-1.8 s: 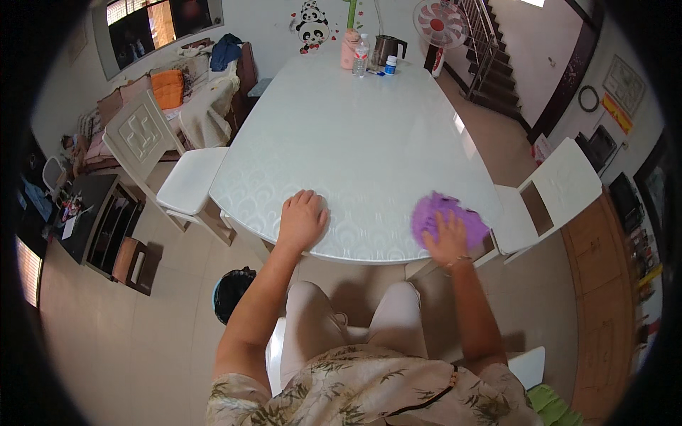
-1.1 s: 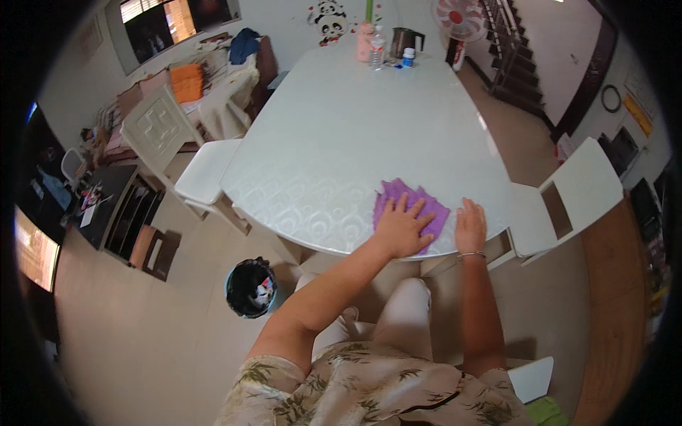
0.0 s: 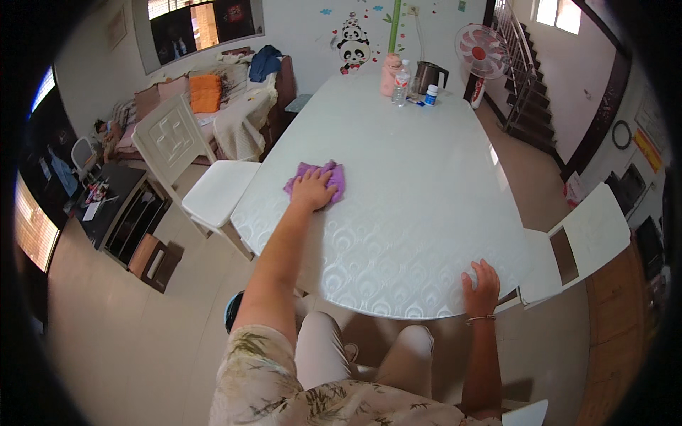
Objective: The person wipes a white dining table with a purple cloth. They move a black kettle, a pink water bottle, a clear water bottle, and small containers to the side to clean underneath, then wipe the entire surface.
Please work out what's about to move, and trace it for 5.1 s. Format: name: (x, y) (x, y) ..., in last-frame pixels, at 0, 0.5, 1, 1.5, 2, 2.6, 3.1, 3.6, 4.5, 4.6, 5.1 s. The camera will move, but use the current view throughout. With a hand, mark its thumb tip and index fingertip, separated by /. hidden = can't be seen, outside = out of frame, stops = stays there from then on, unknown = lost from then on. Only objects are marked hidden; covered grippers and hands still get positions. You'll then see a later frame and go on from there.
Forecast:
purple cloth: (317, 182) (338, 221) (341, 233) (331, 176) (350, 237) (266, 175) (243, 225) (283, 254) (332, 284) (300, 271) (353, 266)
left hand: (337, 188)/(331, 173) (349, 236)/(354, 214) (356, 247)/(357, 223) (348, 183)/(340, 166) (355, 258)/(368, 232) (271, 173)/(261, 166) (250, 224)/(232, 214) (289, 256)/(260, 243) (336, 294)/(314, 274) (300, 273)/(286, 254) (378, 269)/(375, 240)

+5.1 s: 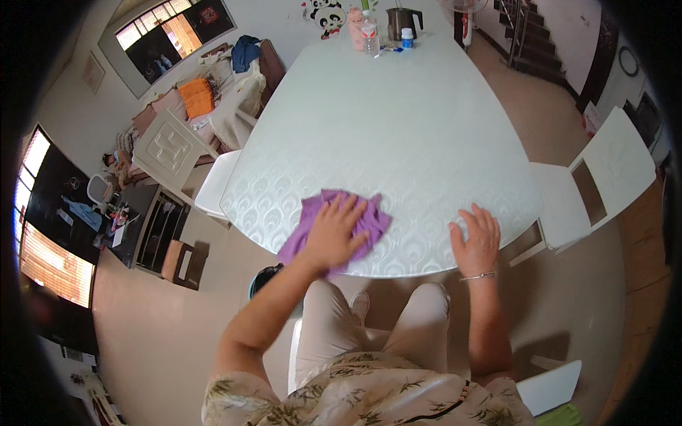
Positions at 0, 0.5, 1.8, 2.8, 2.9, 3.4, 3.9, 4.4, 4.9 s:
purple cloth: (335, 229) (336, 202) (265, 137) (302, 213) (266, 198) (270, 147) (253, 160) (276, 219) (266, 220)
left hand: (361, 228)/(354, 199) (369, 219)/(359, 181) (266, 131)/(260, 134) (317, 216)/(318, 192) (287, 204)/(287, 185) (293, 135)/(285, 126) (262, 153)/(253, 144) (294, 231)/(290, 209) (284, 231)/(280, 211)
right hand: (454, 227)/(463, 213) (449, 236)/(461, 218) (476, 237)/(480, 223) (473, 227)/(477, 215) (472, 229)/(477, 217) (466, 233)/(473, 221) (469, 228)/(474, 218) (474, 226)/(479, 214) (470, 220)/(477, 210)

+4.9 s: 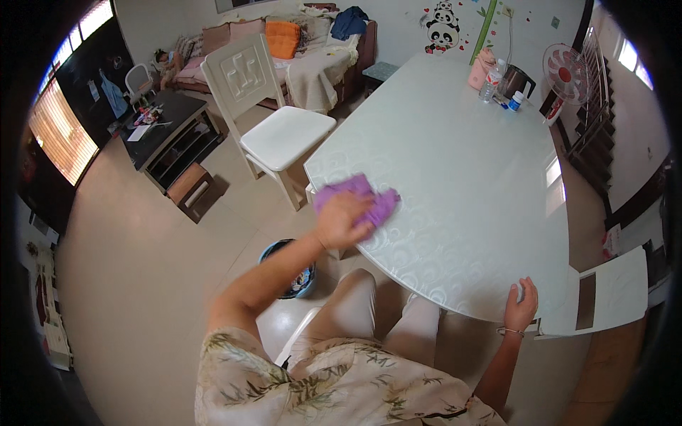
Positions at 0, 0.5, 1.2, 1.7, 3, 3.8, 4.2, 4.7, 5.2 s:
purple cloth: (354, 206) (423, 266) (412, 238) (417, 231) (434, 267) (531, 269) (478, 279) (452, 224) (510, 170)
left hand: (368, 226)/(371, 204) (439, 285)/(450, 261) (361, 197)/(362, 177) (360, 195)/(360, 179) (372, 205)/(370, 190) (370, 206)/(368, 194) (367, 206)/(367, 194) (374, 215)/(374, 200) (363, 220)/(365, 205)
right hand: (514, 287)/(522, 281) (513, 287)/(520, 280) (394, 260)/(400, 228) (388, 252)/(399, 227) (409, 275)/(422, 244) (508, 276)/(518, 254) (458, 295)/(466, 262) (432, 235)/(430, 209) (500, 170)/(503, 159)

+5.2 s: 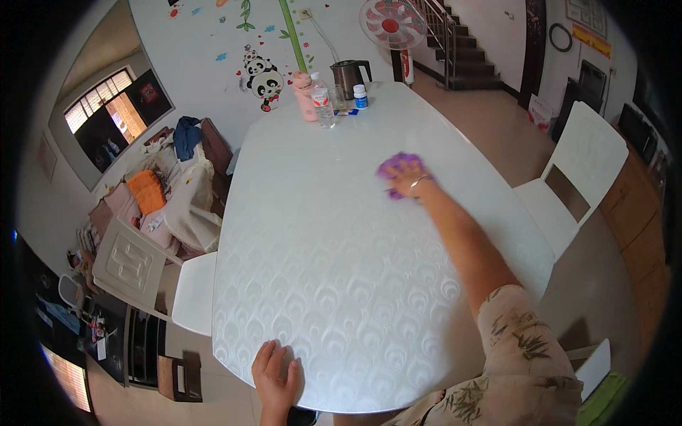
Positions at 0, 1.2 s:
purple cloth: (401, 174) (518, 272)
left hand: (295, 364)/(285, 351) (286, 349)/(277, 338)
right hand: (391, 184)/(386, 169) (494, 288)/(511, 261)

